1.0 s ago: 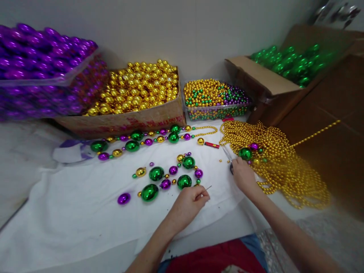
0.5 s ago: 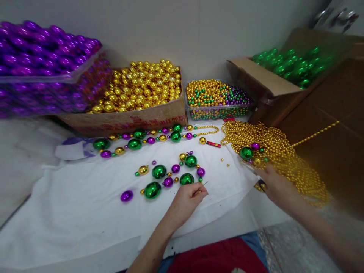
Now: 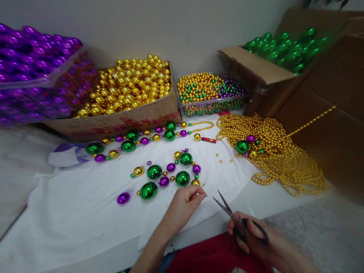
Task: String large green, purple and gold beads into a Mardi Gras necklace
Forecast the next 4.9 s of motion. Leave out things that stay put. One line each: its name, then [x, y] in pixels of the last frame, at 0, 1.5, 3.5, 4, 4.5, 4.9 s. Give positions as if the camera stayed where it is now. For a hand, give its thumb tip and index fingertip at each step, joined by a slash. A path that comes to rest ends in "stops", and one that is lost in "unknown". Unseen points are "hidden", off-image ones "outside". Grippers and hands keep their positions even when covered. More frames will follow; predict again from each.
black-handled scissors: [238, 221] [243, 181] [215, 188] stops
long beading needle: [201, 187] [165, 183] [195, 184] [189, 193] [183, 203] [179, 210]
left hand: [205, 195]/[205, 201] [177, 167]/[175, 169] [194, 187]/[199, 191] [177, 177]/[185, 178] [181, 182]/[183, 183] [184, 184]/[186, 183]
right hand: [247, 221]/[232, 229] [245, 191]/[241, 180] [205, 180]/[203, 185] unknown

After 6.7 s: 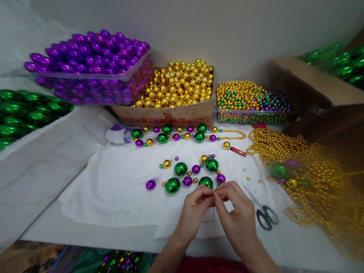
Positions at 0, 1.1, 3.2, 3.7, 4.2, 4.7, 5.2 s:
long beading needle: [214, 208] [215, 197] hidden [182, 233] hidden hidden hidden
partly strung bead strand: [281, 171] [281, 171] hidden [261, 194] stops
left hand: [217, 196]/[217, 199] [218, 203]/[222, 209] [176, 207]/[178, 215] [193, 205]/[193, 207] [204, 213]/[202, 222] [210, 224]/[211, 235] [197, 201]/[196, 214]

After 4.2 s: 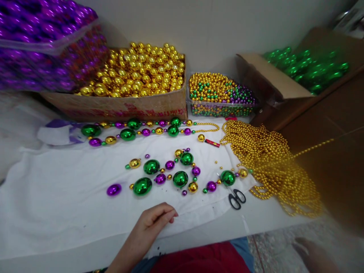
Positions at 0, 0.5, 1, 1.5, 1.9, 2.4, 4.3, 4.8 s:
gold bead: [201, 138] [201, 138] [201, 138] [201, 138] [201, 138] [201, 138] [162, 188] [162, 190]
left hand: [176, 211]/[175, 221] [182, 221]/[183, 232] [166, 201]/[167, 214] [154, 215]/[154, 230] [180, 211]/[185, 221] [198, 194]/[197, 202] [153, 187]/[159, 185] [155, 188]/[161, 186]
right hand: [292, 237]/[292, 237] [178, 238]/[170, 204] [189, 210]/[183, 198] [207, 204]/[199, 197] [178, 216]/[172, 202] [202, 195]/[197, 196] unknown

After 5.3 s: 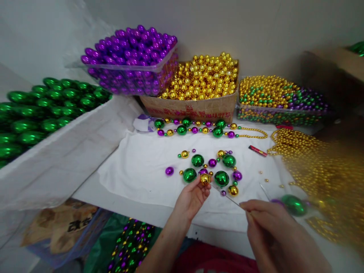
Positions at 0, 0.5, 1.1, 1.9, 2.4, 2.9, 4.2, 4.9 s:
long beading needle: [229, 198] [222, 195] [218, 192] [218, 190] [206, 184] [221, 198] [241, 192] [255, 187]
gold bead: [205, 180] [206, 181] [206, 182] [208, 182] [233, 203] hidden [263, 203] [263, 203]
left hand: [200, 177]/[207, 177] [202, 177]/[208, 178] [201, 178]/[206, 179] [203, 179]/[208, 179] [217, 187]/[222, 191] [207, 187]/[217, 194] [219, 194]/[219, 189] [218, 190]/[219, 184]
right hand: [249, 222]/[241, 219] [235, 218]/[226, 209] [231, 208]/[223, 206] [226, 205]/[220, 205] [241, 210]/[237, 192] [241, 214]/[237, 220] [272, 201]/[270, 201] [311, 191]/[309, 195]

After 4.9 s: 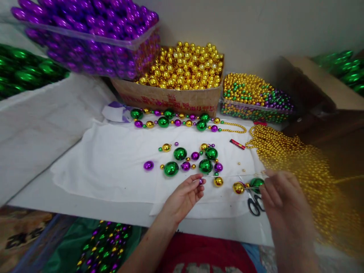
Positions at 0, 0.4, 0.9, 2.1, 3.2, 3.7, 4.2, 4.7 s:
long beading needle: [233, 177] [203, 200] [178, 197] [178, 189] hidden [204, 193] [206, 193] [191, 187]
small purple bead: [201, 182] [191, 179] [170, 179] [185, 179] [184, 182] [182, 183] [183, 185] [183, 187]
left hand: [199, 183]/[200, 177] [189, 180]/[193, 177] [168, 183]/[171, 178] [182, 181]/[185, 178] [185, 182]/[187, 180] [185, 183]/[188, 181] [186, 185]/[188, 178] [189, 188]/[188, 183]
right hand: [277, 176]/[276, 180] [220, 219]/[212, 213] [191, 222]/[182, 221] [194, 195]/[188, 192] unknown

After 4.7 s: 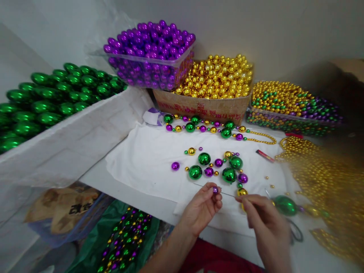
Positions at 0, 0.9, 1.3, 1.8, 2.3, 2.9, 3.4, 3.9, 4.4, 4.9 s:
long beading needle: [219, 192] [221, 195] [258, 192] [253, 203] [246, 202] [242, 200] [236, 200] [219, 207] stops
small purple bead: [215, 190] [255, 203] [278, 211] [278, 211] hidden hidden hidden hidden hidden hidden
large green bead: [229, 175] [229, 175] [230, 174] [221, 183] [218, 183] [217, 185] [216, 186] [200, 188] [203, 189] [206, 191]
left hand: [216, 192]/[215, 188] [231, 199]/[233, 204] [240, 178]/[233, 166] [217, 176]/[224, 181] [214, 175]/[220, 179] [214, 176]/[222, 180] [212, 176]/[220, 181] [194, 180]/[201, 183] [197, 181]/[205, 187] [200, 183]/[207, 188]
right hand: [242, 205]/[238, 204] [240, 209]/[237, 213] [289, 208]/[289, 214] [290, 229]/[283, 221] [274, 232]/[268, 223] [263, 226]/[256, 223] [247, 223]/[240, 218] [237, 229]/[230, 225] [235, 227]/[228, 226] [231, 222]/[224, 220]

